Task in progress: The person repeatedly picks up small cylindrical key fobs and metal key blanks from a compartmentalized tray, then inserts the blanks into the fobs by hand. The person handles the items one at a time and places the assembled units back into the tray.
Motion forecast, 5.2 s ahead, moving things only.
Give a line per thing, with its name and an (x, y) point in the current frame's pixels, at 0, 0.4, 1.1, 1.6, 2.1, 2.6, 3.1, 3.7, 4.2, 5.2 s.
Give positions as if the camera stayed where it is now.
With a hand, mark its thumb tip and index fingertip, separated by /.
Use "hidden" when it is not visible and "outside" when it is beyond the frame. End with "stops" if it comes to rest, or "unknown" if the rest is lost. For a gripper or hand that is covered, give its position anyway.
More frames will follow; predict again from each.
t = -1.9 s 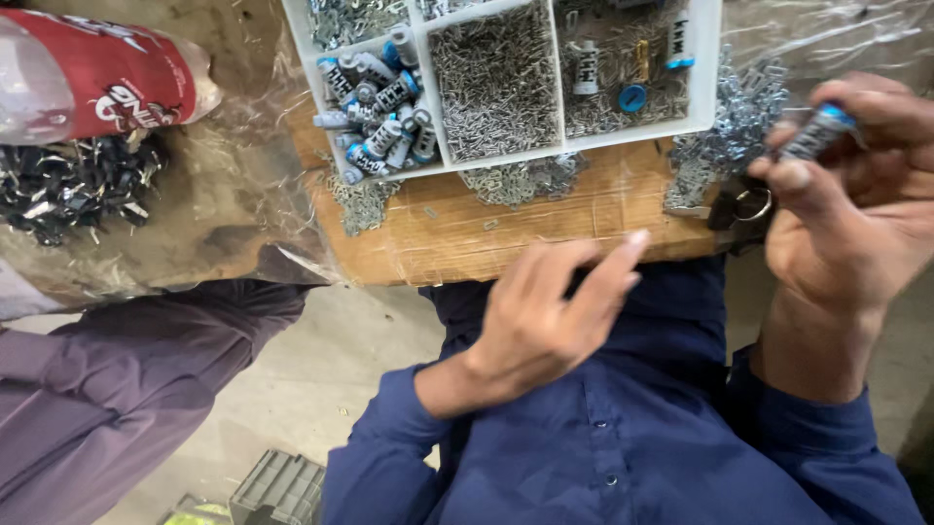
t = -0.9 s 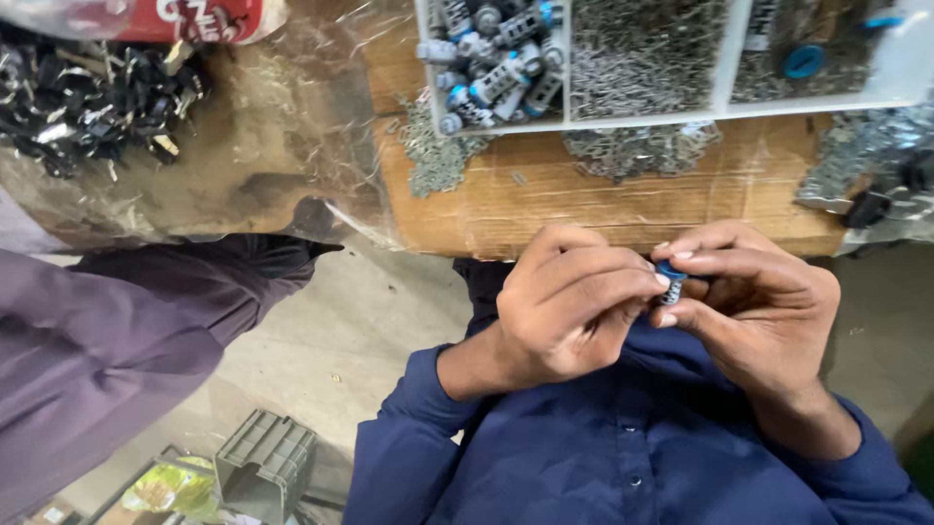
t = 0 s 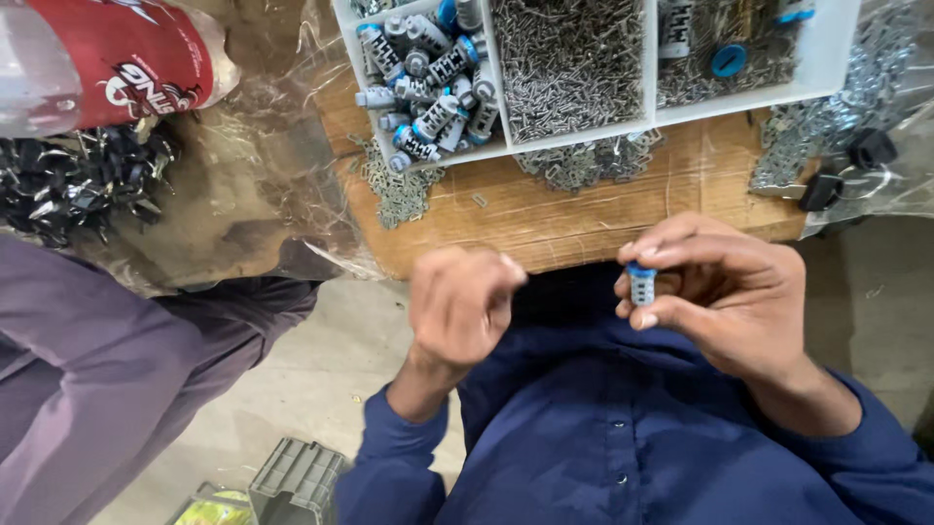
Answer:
grey lock cylinder with blue cap: (642, 284) (658, 275) (639, 291) (638, 284) (629, 287) (616, 295) (639, 274) (614, 289) (627, 307) (643, 312)
left hand: (514, 258)/(521, 259) (538, 260)/(545, 252) (626, 303)/(618, 297) (619, 298)/(608, 285) (611, 294)/(596, 289) (515, 274)/(476, 223) (590, 292)/(599, 284) (503, 232)/(483, 192) (475, 234)/(453, 210) (612, 343)/(637, 320)
right hand: (642, 302)/(646, 259) (655, 298)/(667, 245) (637, 314)/(644, 265) (635, 307)/(649, 266) (627, 314)/(634, 266) (617, 318)/(620, 280) (640, 301)/(646, 256) (618, 308)/(612, 265) (626, 322)/(620, 282) (642, 332)/(643, 287)

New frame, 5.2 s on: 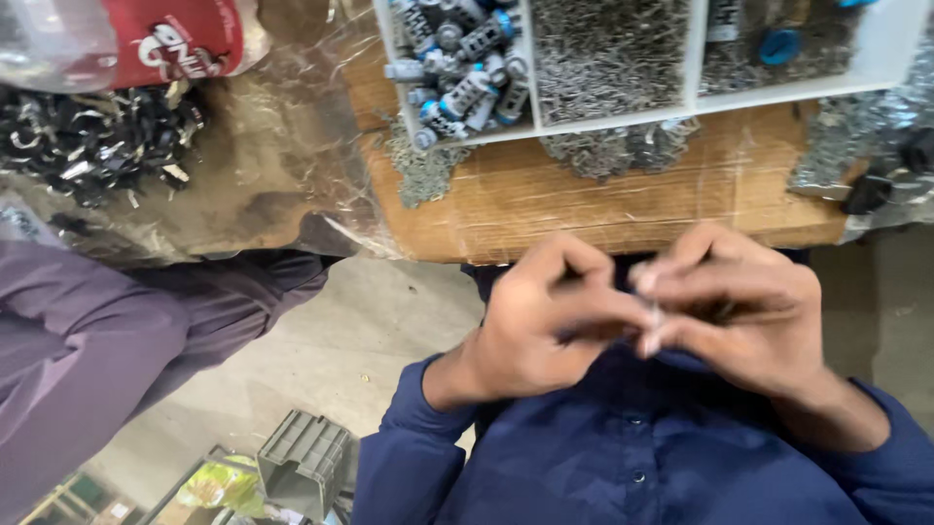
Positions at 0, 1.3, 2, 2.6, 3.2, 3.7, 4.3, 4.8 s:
grey lock cylinder with blue cap: (649, 308) (676, 276) (827, 294) (838, 295) (743, 274) (723, 274) outside (604, 219)
pair of black-headed keys on a ring: (890, 182) (890, 182) (890, 182) (890, 182) (890, 182) (890, 182) (887, 251) (560, 203)
left hand: (616, 338)/(643, 316) (639, 303)/(659, 294) (750, 239)/(780, 167) (742, 239)/(770, 173) (641, 250)/(650, 247) (710, 296)/(727, 288) outside (597, 222)/(568, 204)
right hand: (648, 328)/(651, 282) (675, 300)/(684, 253) (805, 322)/(841, 269) (821, 316)/(863, 268) (734, 302)/(759, 246) (714, 301)/(741, 250) outside (647, 203)/(654, 181)

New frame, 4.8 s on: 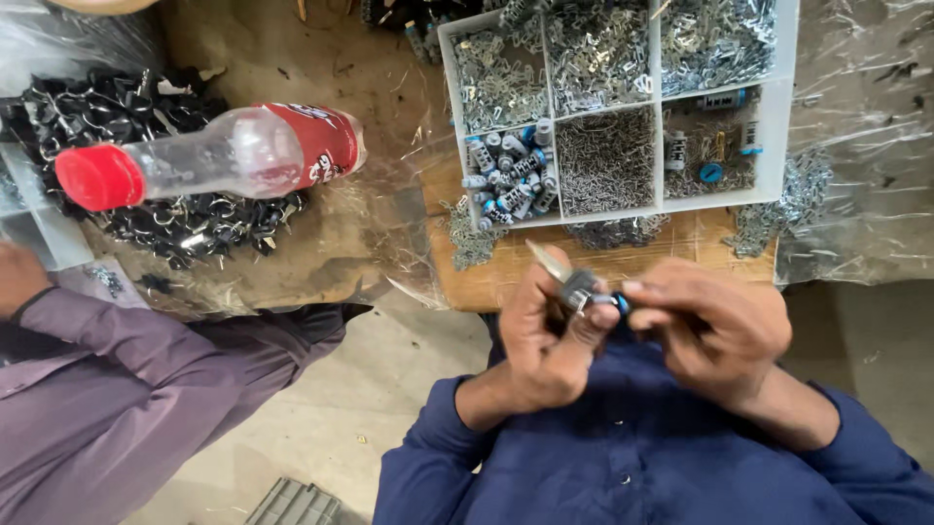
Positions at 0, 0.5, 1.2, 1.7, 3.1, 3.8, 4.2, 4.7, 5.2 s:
grey lock cylinder with blue cap: (750, 136) (727, 127) (690, 114) (671, 114) (655, 137) (650, 145) (653, 144) (648, 148) (640, 158)
left hand: (604, 304)/(584, 291) (511, 160)/(516, 139) (595, 156)/(587, 145) (586, 159)/(582, 143) (599, 144)/(598, 126) (614, 152)/(610, 133) (618, 161)/(612, 155) (625, 168)/(617, 153) (619, 180)/(616, 157)
right hand: (636, 291)/(640, 279) (716, 159)/(757, 126) (710, 114)/(685, 108) (684, 136)/(694, 90) (651, 152)/(670, 117) (648, 163)/(676, 133) (650, 163)/(679, 132) (643, 173)/(667, 143) (639, 175)/(651, 149)

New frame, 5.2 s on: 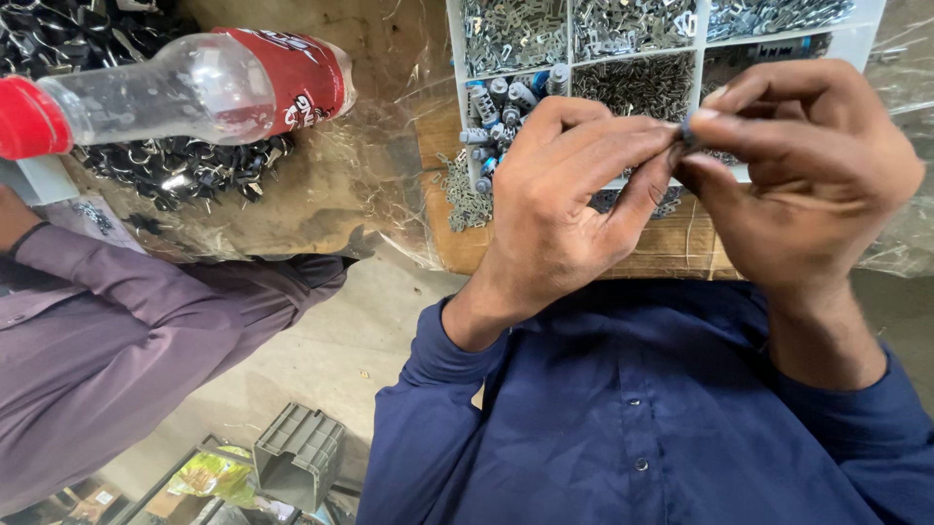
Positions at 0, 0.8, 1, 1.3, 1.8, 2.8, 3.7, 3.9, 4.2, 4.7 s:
grey lock cylinder with blue cap: (687, 134) (702, 120) (694, 133) (686, 139) (704, 142) (811, 355) (890, 270) (884, 337) (764, 362) (722, 347)
left hand: (660, 161)/(662, 134) (672, 143)/(666, 129) (667, 157)/(668, 133) (665, 162)/(658, 142) (666, 156)/(662, 141) (923, 173)/outside (735, 311)/(762, 279) (717, 309)/(747, 270) (719, 314)/(731, 265) (708, 347)/(735, 348)
right hand: (682, 154)/(704, 124) (674, 138)/(721, 104) (681, 149)/(713, 119) (672, 160)/(700, 131) (679, 151)/(732, 129) (796, 368)/(832, 348) (842, 289)/(926, 267) (831, 346)/(914, 318) (750, 373)/(781, 344) (719, 363)/(741, 324)

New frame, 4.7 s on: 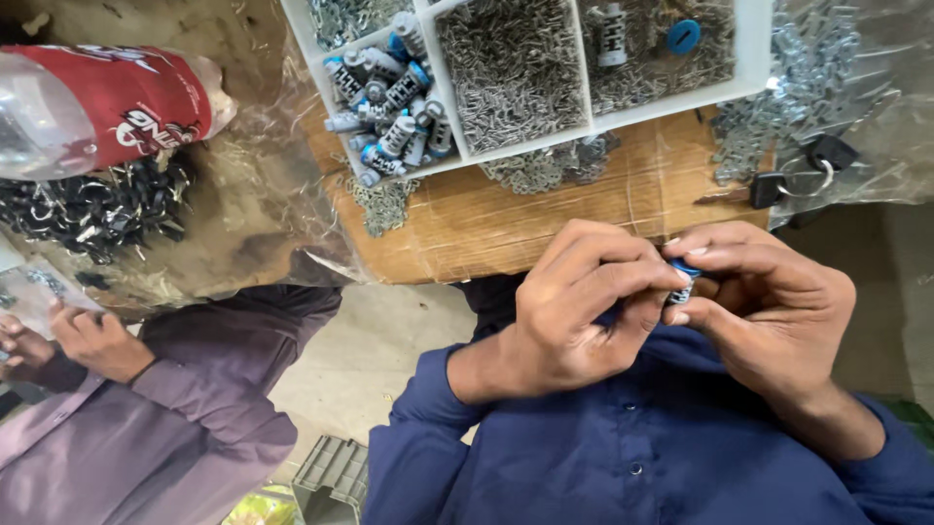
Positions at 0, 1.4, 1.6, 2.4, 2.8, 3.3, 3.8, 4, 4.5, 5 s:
grey lock cylinder with blue cap: (680, 283) (686, 289) (660, 281) (746, 292) (678, 284) (595, 294) (551, 306) (526, 339) (603, 307) (620, 313)
left hand: (649, 283)/(663, 276) (571, 281)/(586, 259) (613, 289)/(616, 274) (659, 241)/(666, 187) (574, 254)/(591, 245) (568, 305)/(561, 295) (516, 324)/(535, 313) (524, 340)/(501, 310) (477, 277)/(464, 255) (532, 269)/(507, 229)
right hand: (681, 301)/(694, 253) (682, 310)/(696, 263) (663, 302)/(672, 255) (734, 321)/(759, 271) (680, 304)/(690, 256) (605, 312)/(599, 268) (561, 325)/(550, 288) (548, 352)/(528, 320) (609, 322)/(604, 280) (620, 325)/(616, 292)

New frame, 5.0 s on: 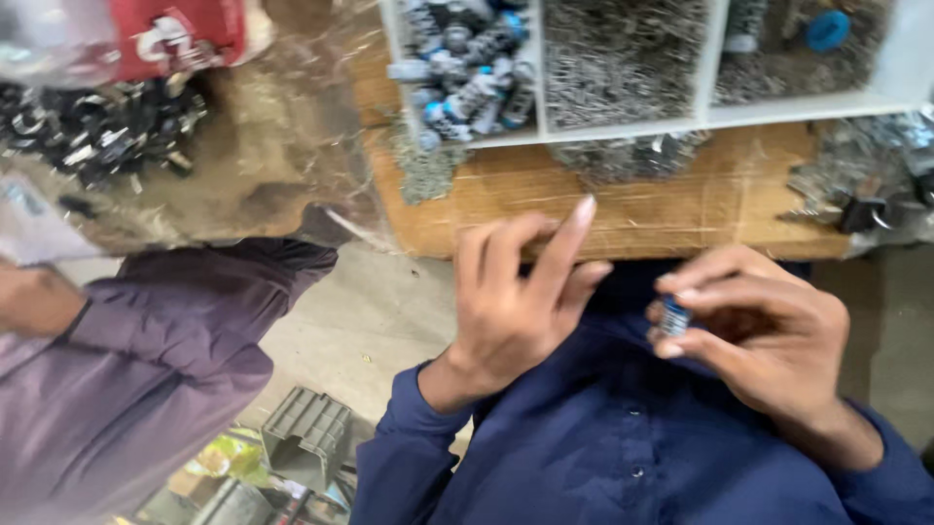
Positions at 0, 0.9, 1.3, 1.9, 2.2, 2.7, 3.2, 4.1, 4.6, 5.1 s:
grey lock cylinder with blue cap: (674, 316) (682, 292) (690, 292) (691, 289) (688, 338) (758, 302) (735, 299) (718, 292) (671, 280) (628, 287)
left hand: (595, 258)/(581, 211) (643, 309)/(661, 305) (633, 268)/(648, 267) (677, 301)/(706, 295) (675, 344)/(699, 305) (702, 256)/(721, 232) (639, 253)/(643, 218) (606, 264)/(627, 256) (638, 302)/(656, 298) (551, 220)/(506, 167)
right hand: (671, 329)/(675, 294) (678, 314)/(695, 263) (689, 316)/(706, 267) (683, 312)/(704, 266) (688, 366)/(695, 319) (745, 318)/(771, 283) (723, 314)/(746, 271) (708, 308)/(729, 267) (673, 308)/(687, 256) (633, 309)/(628, 265)

